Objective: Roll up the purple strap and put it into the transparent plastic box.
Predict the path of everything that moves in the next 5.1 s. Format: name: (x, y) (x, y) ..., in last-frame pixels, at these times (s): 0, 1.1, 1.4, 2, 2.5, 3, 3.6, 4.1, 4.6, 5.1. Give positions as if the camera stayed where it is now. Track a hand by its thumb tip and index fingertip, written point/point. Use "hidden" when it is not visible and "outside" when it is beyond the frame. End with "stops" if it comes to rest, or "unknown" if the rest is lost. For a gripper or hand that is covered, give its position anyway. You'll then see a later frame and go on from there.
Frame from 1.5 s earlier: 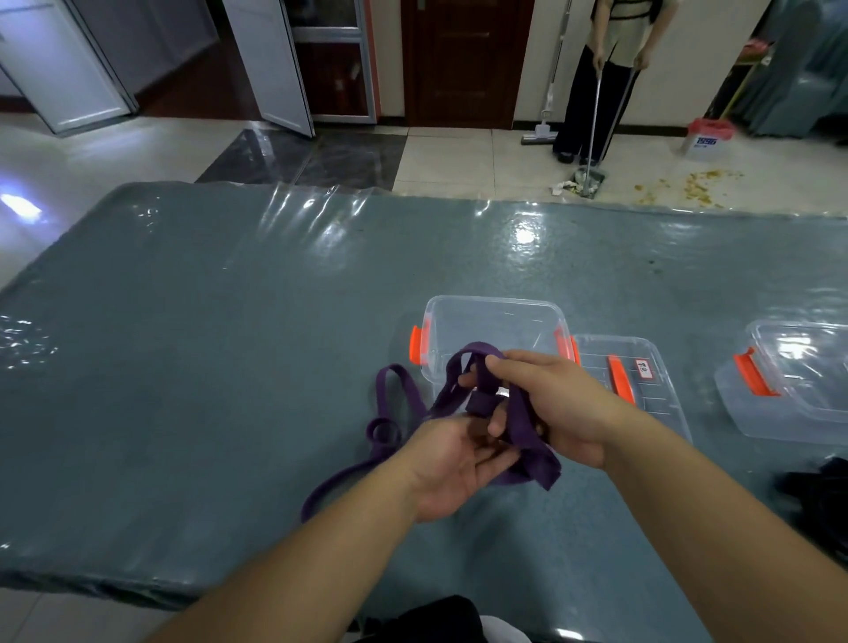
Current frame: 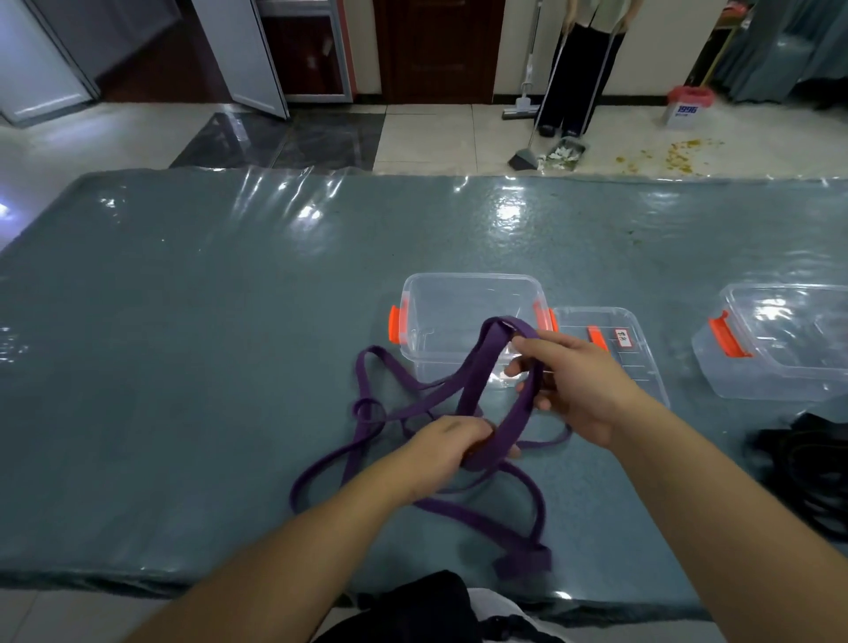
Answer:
purple strap: (480, 371) (506, 200) (570, 88) outside outside outside outside outside outside outside
left hand: (488, 426)/(511, 448) (542, 66)/(567, 14) outside outside outside outside outside outside outside outside
right hand: (512, 345)/(503, 349) (565, 52)/(502, 66) outside outside outside unknown

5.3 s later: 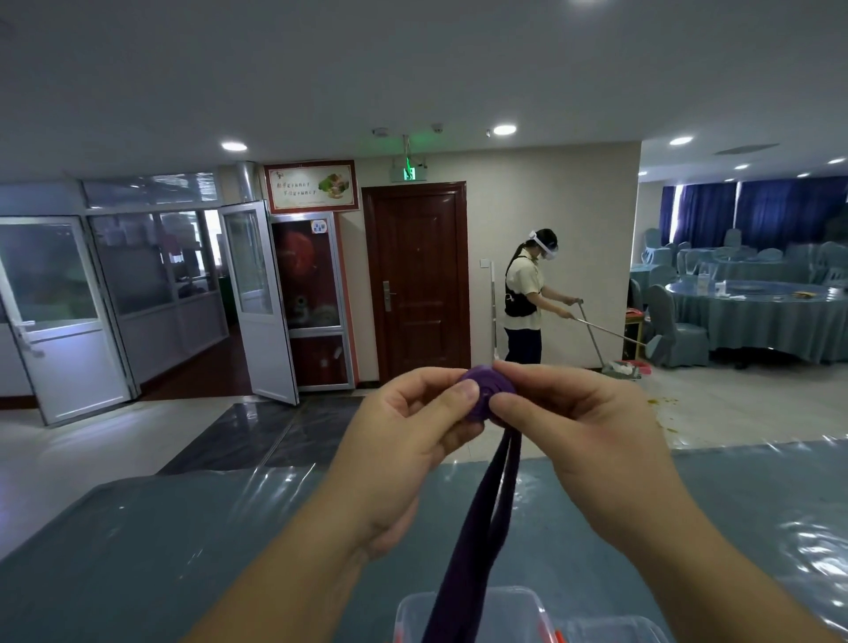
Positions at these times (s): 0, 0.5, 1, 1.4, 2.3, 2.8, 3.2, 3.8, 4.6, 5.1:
purple strap: (486, 394) (480, 389) (479, 391) (479, 378) (478, 380) (479, 382) (475, 368) (477, 395) (495, 405) (485, 406)
left hand: (471, 394)/(479, 379) (464, 391)/(475, 371) (466, 399)/(474, 376) (469, 394)/(469, 362) (465, 383)/(476, 364) (462, 395)/(461, 368) (466, 381)/(464, 354) (484, 399)/(482, 366) (491, 411)/(481, 380) (487, 423)/(483, 376)
right hand: (496, 406)/(492, 366) (494, 405)/(491, 363) (498, 407)/(494, 370) (502, 399)/(498, 355) (508, 391)/(503, 357) (512, 392)/(506, 352) (518, 390)/(508, 340) (510, 399)/(493, 356) (529, 403)/(512, 368) (528, 407)/(511, 367)

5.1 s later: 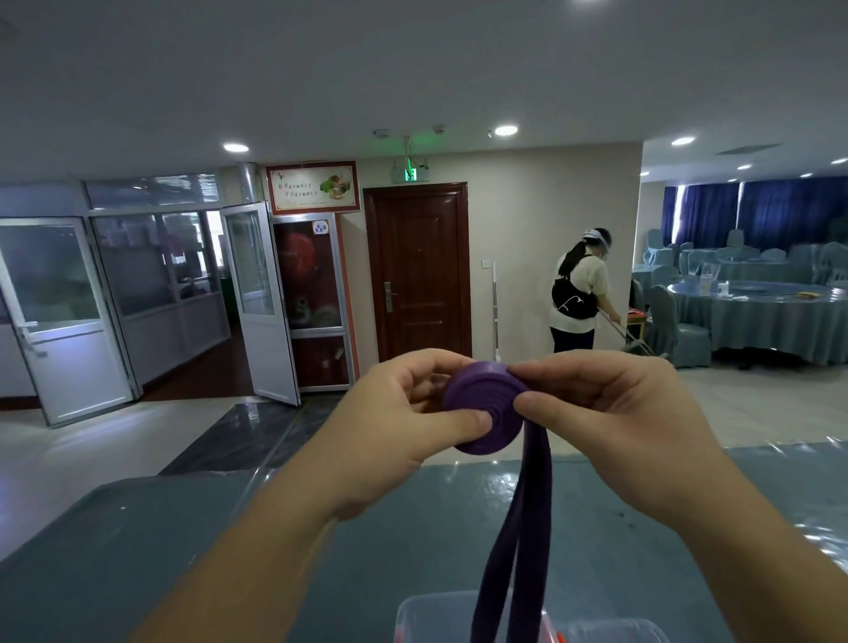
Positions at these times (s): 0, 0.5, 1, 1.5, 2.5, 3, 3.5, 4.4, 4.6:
purple strap: (484, 407) (479, 401) (477, 384) (487, 405) (494, 405) (491, 436) (495, 426) (497, 445) (491, 416)
left hand: (485, 424)/(482, 377) (481, 416)/(477, 367) (479, 395)/(473, 363) (489, 407)/(484, 368) (495, 422)/(485, 375) (493, 438)/(494, 392) (492, 436)/(491, 388) (498, 450)/(495, 404) (490, 424)/(483, 385)
right hand: (527, 408)/(510, 368) (524, 405)/(506, 356) (526, 407)/(515, 350) (532, 409)/(518, 360) (539, 410)/(529, 365) (535, 440)/(513, 390) (548, 430)/(530, 387) (545, 449)/(525, 399) (558, 417)/(539, 378)

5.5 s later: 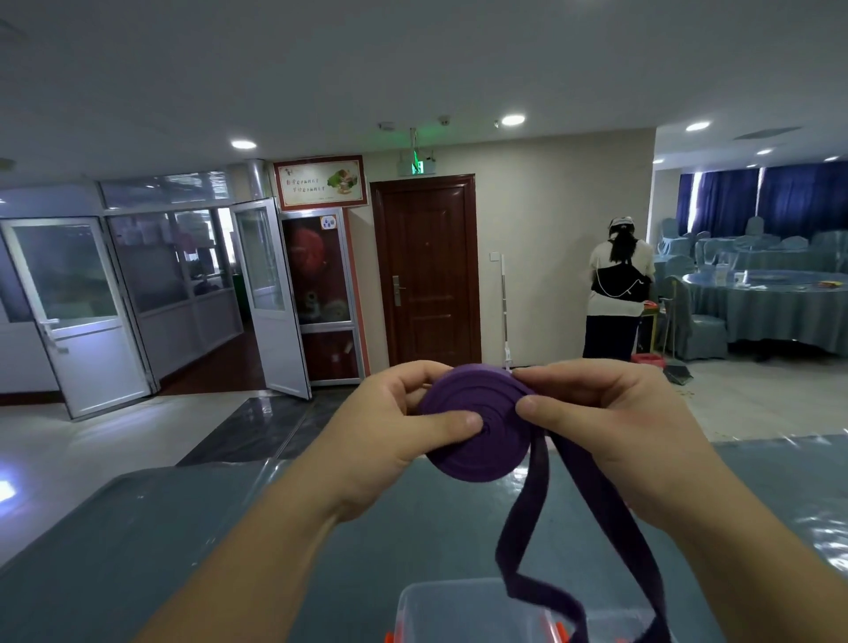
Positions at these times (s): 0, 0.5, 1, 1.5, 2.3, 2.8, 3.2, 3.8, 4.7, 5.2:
purple strap: (477, 423) (473, 417) (473, 403) (465, 431) (475, 438) (473, 426) (456, 411) (404, 373) (472, 436) (473, 427)
left hand: (476, 425)/(470, 385) (471, 420)/(467, 378) (470, 416)/(457, 373) (472, 437)/(472, 382) (477, 437)/(481, 383) (474, 423)/(473, 361) (466, 409)/(458, 345) (412, 363)/(393, 312) (482, 438)/(492, 372) (480, 424)/(470, 359)
right hand: (528, 412)/(511, 374) (535, 400)/(513, 366) (520, 397)/(512, 355) (507, 417)/(497, 380) (523, 411)/(505, 380) (531, 407)/(513, 372) (523, 401)/(503, 385) (540, 462)/(535, 436) (495, 404)/(483, 369) (523, 410)/(507, 367)

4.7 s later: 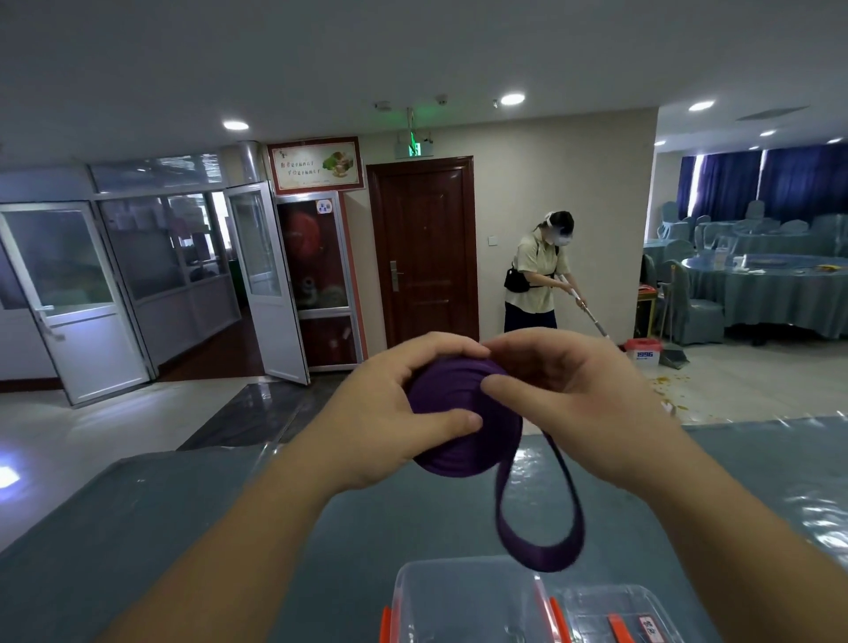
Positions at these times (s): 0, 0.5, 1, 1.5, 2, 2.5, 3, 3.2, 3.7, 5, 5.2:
purple strap: (465, 415) (467, 407) (473, 407) (477, 405) (479, 398) (475, 412) (493, 458) (494, 480) (467, 514) outside outside
left hand: (476, 417)/(486, 351) (474, 403)/(464, 339) (471, 402)/(461, 356) (466, 399)/(468, 371) (479, 411)/(468, 370) (476, 421)/(462, 385) (492, 459)/(472, 439) (492, 482)/(478, 467) (469, 519)/(458, 511) outside outside
right hand: (489, 383)/(477, 348) (517, 389)/(501, 346) (518, 378)/(513, 347) (541, 382)/(522, 349) (539, 364)/(527, 339) (560, 401)/(533, 384) (543, 472)/(542, 439) (547, 492)/(549, 475) (499, 530)/(505, 508) outside outside/(497, 640)

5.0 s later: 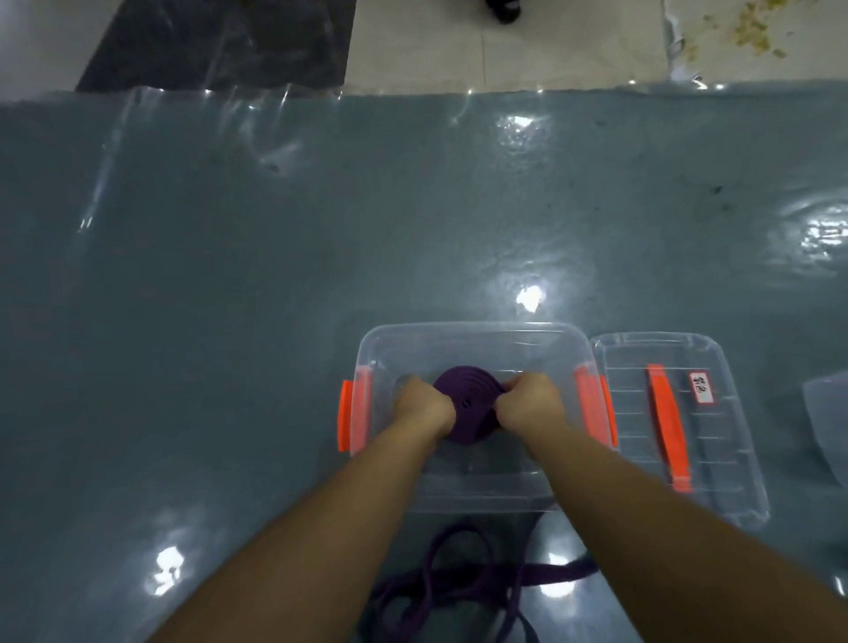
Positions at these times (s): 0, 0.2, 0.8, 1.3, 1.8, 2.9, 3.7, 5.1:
purple strap: (468, 403) (468, 403) (472, 403) (476, 455) stops
purple strap: (464, 583) (464, 583) (464, 583) (464, 583) (467, 630) hidden hidden hidden
left hand: (437, 405)/(409, 387) (436, 400)/(420, 392) (442, 406)/(433, 409) (457, 479)/(474, 476) outside/(387, 624) unknown
right hand: (502, 406)/(494, 402) (507, 405)/(499, 392) (510, 407)/(508, 404) (523, 469)/(510, 450) outside/(493, 626) unknown

